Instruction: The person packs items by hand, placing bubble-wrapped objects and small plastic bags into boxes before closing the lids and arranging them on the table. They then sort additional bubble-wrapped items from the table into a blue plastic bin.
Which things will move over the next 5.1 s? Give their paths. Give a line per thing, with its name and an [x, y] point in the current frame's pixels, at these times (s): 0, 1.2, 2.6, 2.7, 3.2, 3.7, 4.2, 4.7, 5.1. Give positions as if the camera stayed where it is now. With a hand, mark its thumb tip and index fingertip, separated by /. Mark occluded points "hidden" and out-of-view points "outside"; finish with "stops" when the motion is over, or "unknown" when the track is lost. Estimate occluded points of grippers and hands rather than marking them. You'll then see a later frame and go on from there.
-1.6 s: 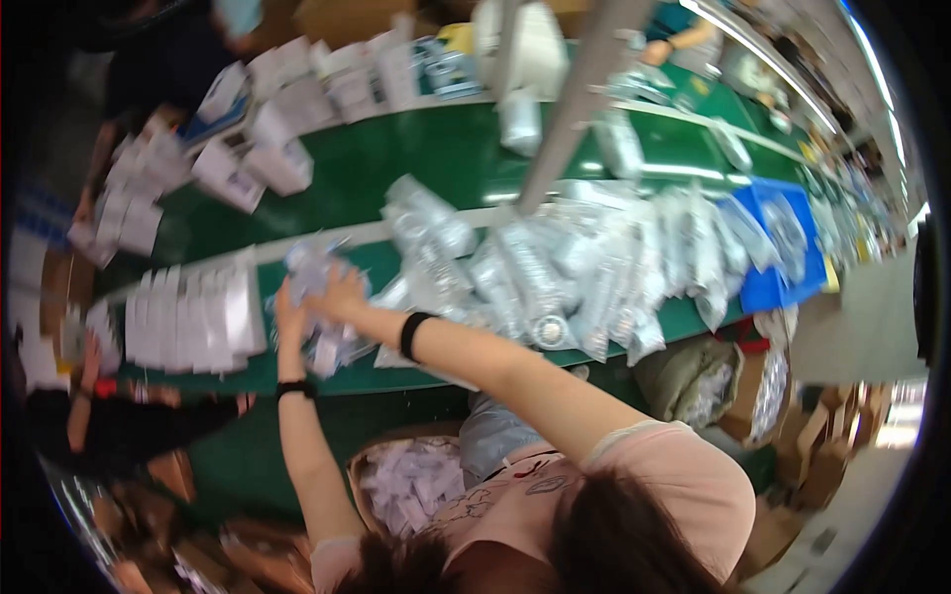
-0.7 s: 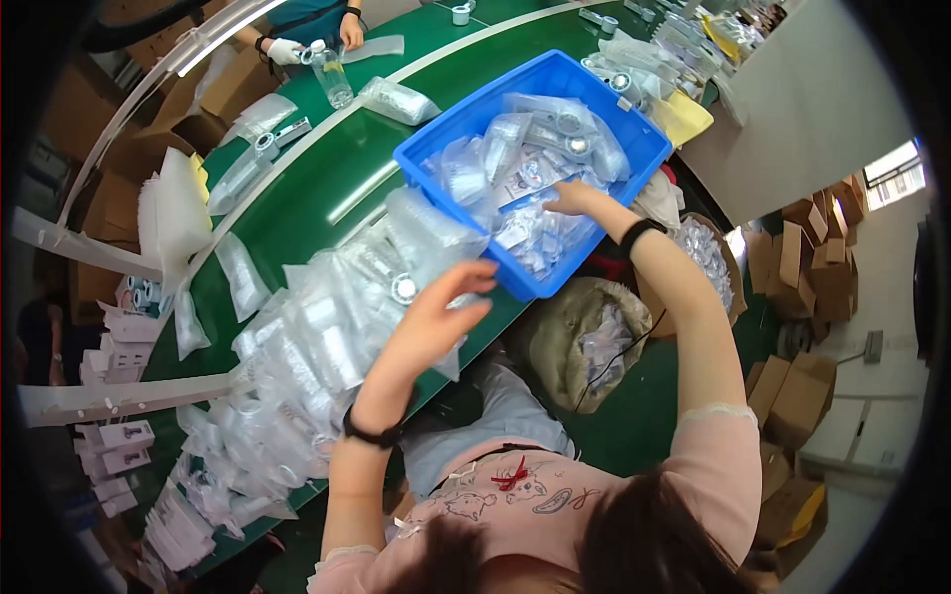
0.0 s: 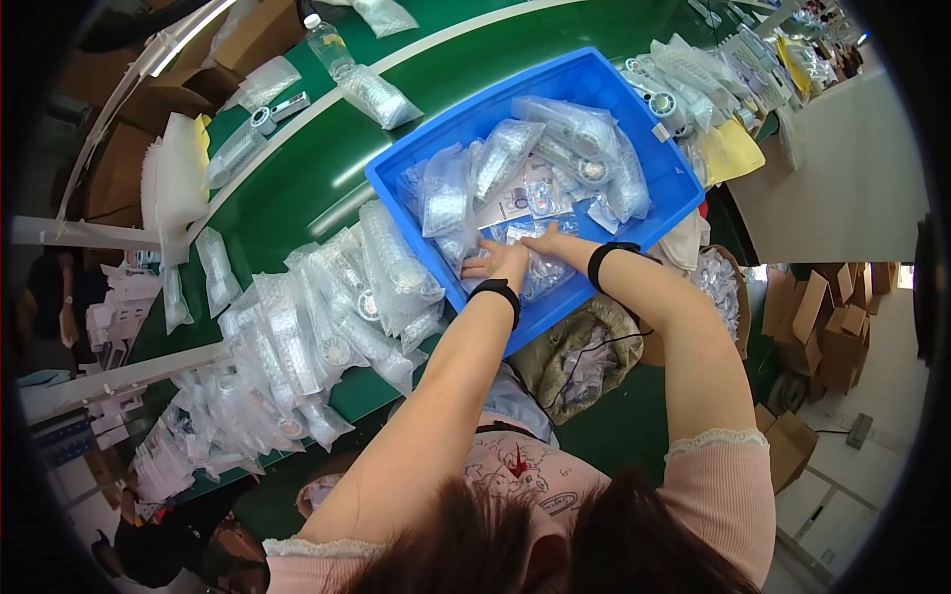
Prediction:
bunch of small plastic bags: [538, 260] [508, 221] [201, 444] [203, 437] [210, 436] stops
white cardboard box: hidden hidden [175, 456] [175, 456] [175, 456] [175, 452] [164, 454] [138, 448] [144, 441]
bubble-wrapped handheld fan: hidden hidden [168, 312] [168, 312] [168, 312] [167, 321] [193, 287] [246, 240] [153, 320]
left hand: [517, 244]/[479, 244] [491, 179]/[492, 163] [186, 459]/[182, 454] [185, 450]/[181, 445] [185, 445]/[175, 431] [187, 447]/[172, 438] [180, 454]/[164, 445] [158, 448]/[135, 447] [165, 444]/[143, 438]
right hand: [514, 240]/[554, 221] [500, 196]/[494, 183] [194, 462]/[192, 452] [192, 458]/[189, 447] [194, 455]/[180, 430] [149, 362]/[143, 341] [185, 332]/[168, 316] [222, 286]/[200, 264] [125, 367]/[101, 345]

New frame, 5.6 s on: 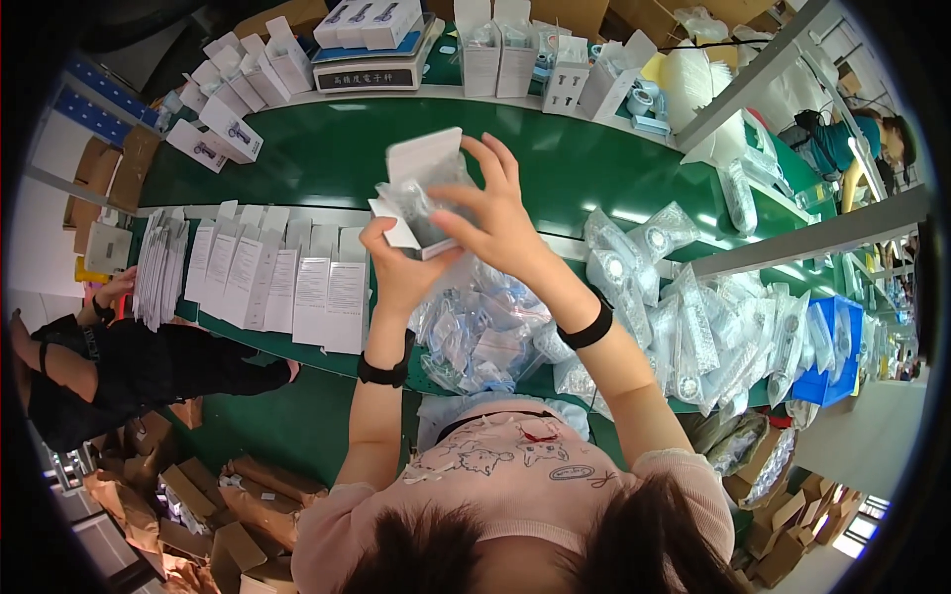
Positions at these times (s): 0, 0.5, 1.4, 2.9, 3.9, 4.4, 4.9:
white cardboard box: [421, 200] [392, 231] [397, 229] [423, 69] stops
white cardboard box: [346, 297] [346, 297] [346, 297] [415, 234] [448, 206] [406, 217] [399, 220]
bubble-wrapped handheld fan: [416, 208] [405, 229] hidden hidden hidden hidden hidden
bubble-wrapped handheld fan: [660, 236] [660, 236] [660, 236] [577, 188] [464, 172] [413, 219] [401, 217]
small plastic accessory bag: hidden [468, 252] [413, 247] hidden hidden hidden hidden
small plastic accessory bag: hidden hidden hidden hidden hidden [526, 264] [428, 249]
left hand: [460, 248]/[391, 219] [415, 255]/[368, 235] [383, 249]/[369, 234] [417, 259]/[391, 197] [474, 259]/[428, 223] [427, 252]/[384, 218] [392, 228]/[387, 224]
right hand: [452, 201]/[458, 163] [469, 245]/[465, 231] [414, 262]/[416, 196] [603, 173]/[619, 160] [477, 209]/[482, 172] [543, 258]/[528, 246] [466, 232]/[457, 217]

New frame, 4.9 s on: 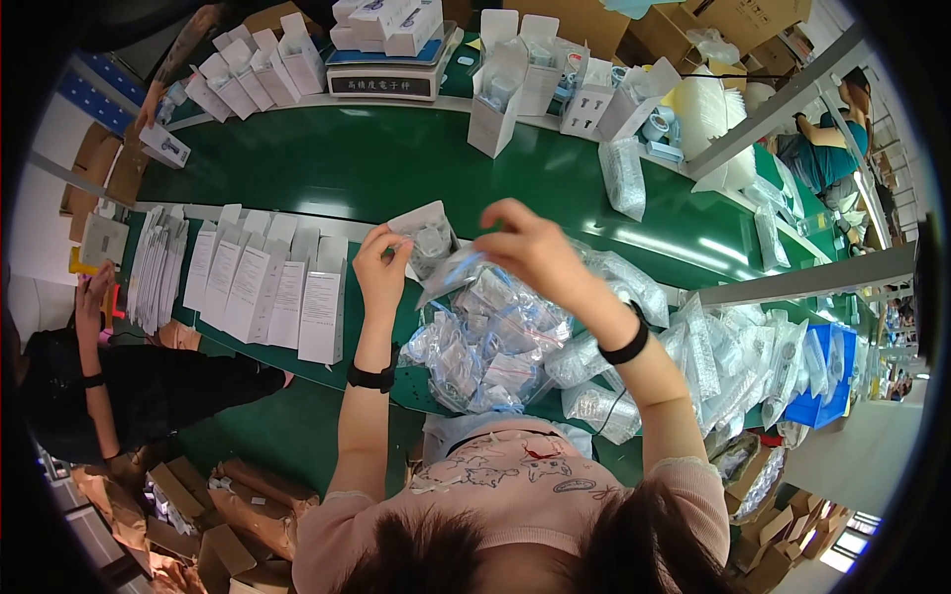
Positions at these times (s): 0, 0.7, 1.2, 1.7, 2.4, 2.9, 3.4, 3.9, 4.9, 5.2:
white cardboard box: [425, 244] [422, 244] [549, 190] [538, 125] stops
white cardboard box: [321, 306] [321, 306] [349, 289] [394, 310] [442, 251] [437, 226] [429, 257] [425, 253] [636, 149] [627, 146]
bubble-wrapped handheld fan: [623, 178] [623, 178] [623, 178] [623, 178] [549, 105] [470, 223] [436, 256] hidden hidden hidden
small plastic accessory bag: [453, 275] [430, 248] hidden hidden hidden hidden hidden hidden hidden hidden
small plastic accessory bag: hidden [559, 278] [559, 278] [559, 278] [559, 278] [559, 278] [559, 282] [430, 270] hidden hidden
left hand: [409, 245]/[404, 241] [392, 252]/[378, 232] [366, 310]/[352, 269] [402, 302]/[390, 257] [451, 285]/[427, 235] [465, 265]/[416, 249] [433, 279]/[417, 254] [408, 249]/[401, 243] [380, 353]/[365, 340] [184, 327]/[174, 323]
right hand: [493, 259]/[485, 244] [451, 294]/[432, 253] [554, 206]/[591, 161] [662, 215]/[685, 187] [560, 134]/[581, 116] [455, 249]/[457, 223] [562, 286]/[561, 261] [444, 288]/[433, 270] [626, 159]/[664, 143] [615, 193]/[647, 173]

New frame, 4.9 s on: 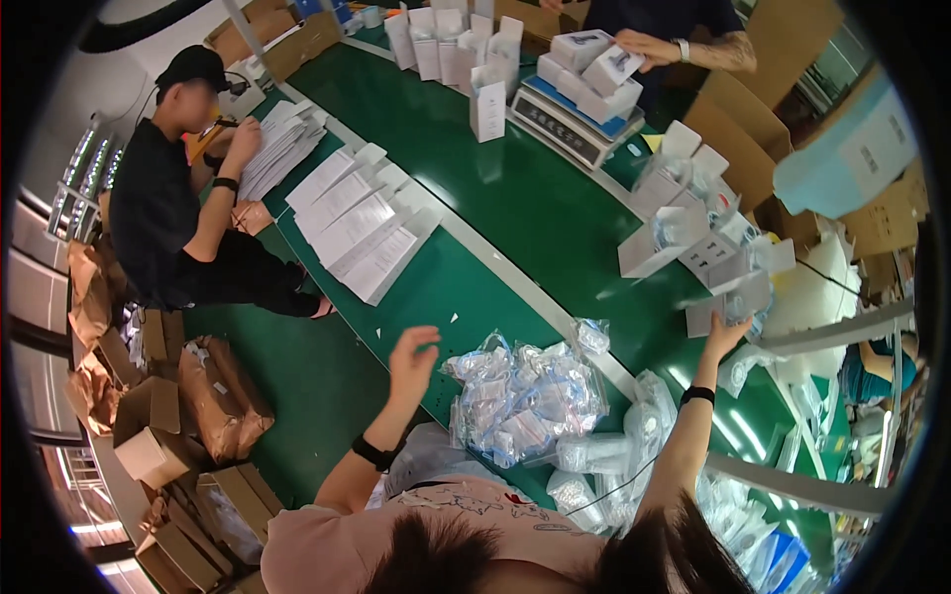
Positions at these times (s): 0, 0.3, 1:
row of white cardboard boxes: [357, 223] [357, 223] [396, 244]
left hand: [437, 351]/[433, 333] [274, 216]/[267, 207] [340, 218]/[354, 223]
right hand: [716, 309]/[752, 311] [693, 333]/[726, 330] [418, 272]/[455, 260]

